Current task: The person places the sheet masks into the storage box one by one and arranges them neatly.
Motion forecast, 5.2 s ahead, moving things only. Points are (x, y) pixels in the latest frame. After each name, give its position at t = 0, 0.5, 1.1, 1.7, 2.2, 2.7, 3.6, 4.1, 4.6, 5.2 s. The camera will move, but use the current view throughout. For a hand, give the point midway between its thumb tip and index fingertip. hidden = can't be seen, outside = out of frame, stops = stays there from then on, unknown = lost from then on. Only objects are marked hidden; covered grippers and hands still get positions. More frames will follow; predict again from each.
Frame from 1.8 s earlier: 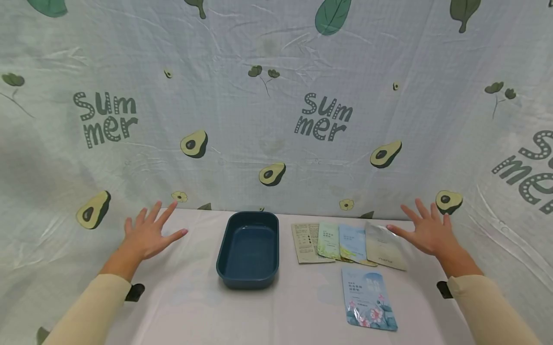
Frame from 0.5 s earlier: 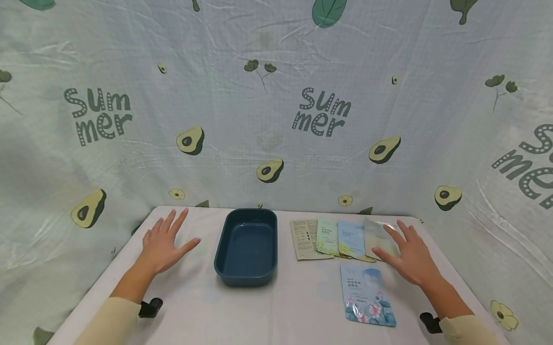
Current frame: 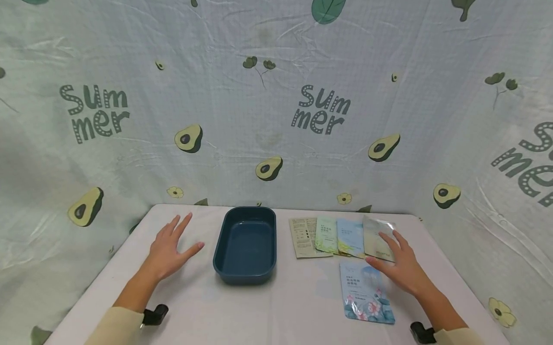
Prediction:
light blue floral sheet mask packet: (366, 291) (366, 291) (366, 291) (366, 291) (366, 291) (365, 290) (367, 289) (362, 289) (354, 288) (345, 286)
left hand: (194, 229) (203, 231) (214, 240) (215, 245) stops
right hand: (371, 247) (366, 251) (362, 258) (363, 269) (363, 271) (363, 272) (363, 269) (361, 268) (355, 268) (348, 264)

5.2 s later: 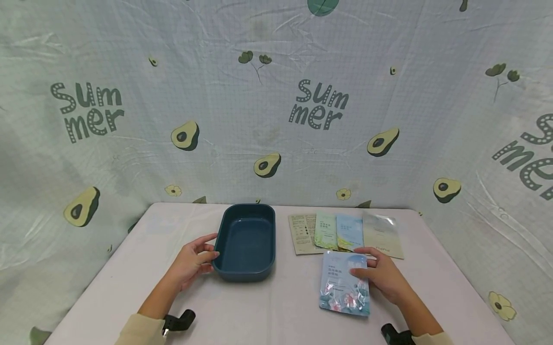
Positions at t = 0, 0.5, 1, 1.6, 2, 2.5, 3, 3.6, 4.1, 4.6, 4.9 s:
light blue floral sheet mask packet: (345, 283) (337, 278) (327, 274) (315, 267) (307, 260) (295, 254) (281, 249) (264, 245) (257, 242) stops
right hand: (348, 261) (341, 256) (331, 250) (320, 243) (312, 238) (300, 232) (287, 227) (272, 224) (264, 221) (260, 218) (258, 219)

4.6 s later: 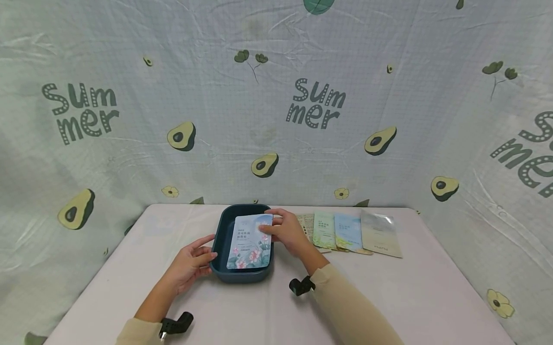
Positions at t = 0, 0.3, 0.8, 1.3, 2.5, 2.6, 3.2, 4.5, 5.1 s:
light blue floral sheet mask packet: (251, 241) (250, 243) (249, 246) (248, 248) (246, 248) (246, 247) (246, 254) stops
right hand: (258, 219) (256, 219) (253, 224) (255, 225) (256, 226) (257, 226) (263, 226) (283, 238) (295, 240)

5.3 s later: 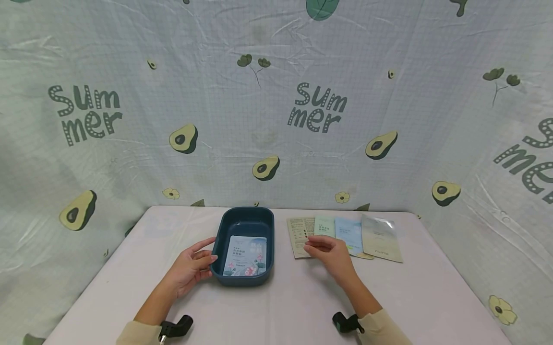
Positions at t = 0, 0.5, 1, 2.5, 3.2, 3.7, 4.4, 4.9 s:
right hand: (303, 244) (320, 241) (349, 232) (389, 222) (387, 221) (386, 221) stops

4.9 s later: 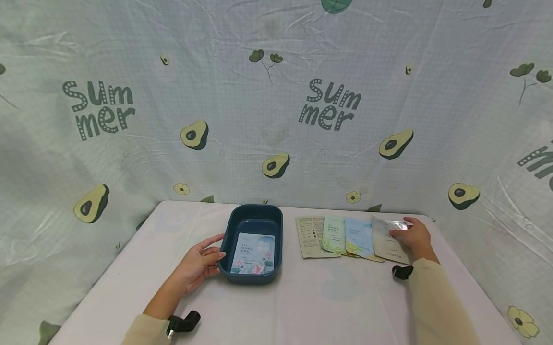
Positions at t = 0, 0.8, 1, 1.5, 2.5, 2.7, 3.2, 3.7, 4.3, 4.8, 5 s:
cream and silver sheet mask packet: (391, 240) (391, 242) (391, 242) (390, 244) (388, 247) (387, 246) (382, 249) (375, 251) (365, 255) (359, 255) (357, 254)
right hand: (396, 227) (398, 227) (399, 228) (401, 228) (398, 231) (397, 231) (392, 234) (385, 235) (375, 236) (370, 236) (369, 235)

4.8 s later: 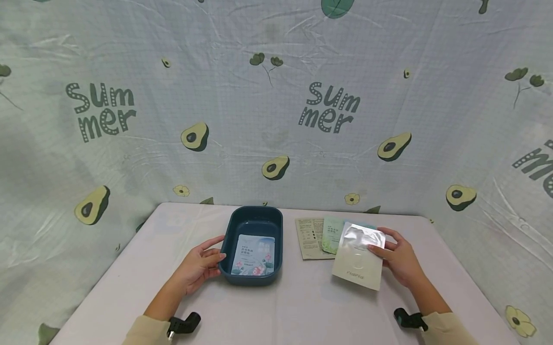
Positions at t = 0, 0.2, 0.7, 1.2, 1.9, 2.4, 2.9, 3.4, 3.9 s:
cream and silver sheet mask packet: (359, 256) (357, 255) (355, 252) (348, 254) (337, 254) (331, 251) (324, 249) (310, 245) (298, 244)
right hand: (369, 237) (368, 236) (366, 234) (359, 233) (348, 231) (340, 230) (331, 226) (319, 223) (306, 221)

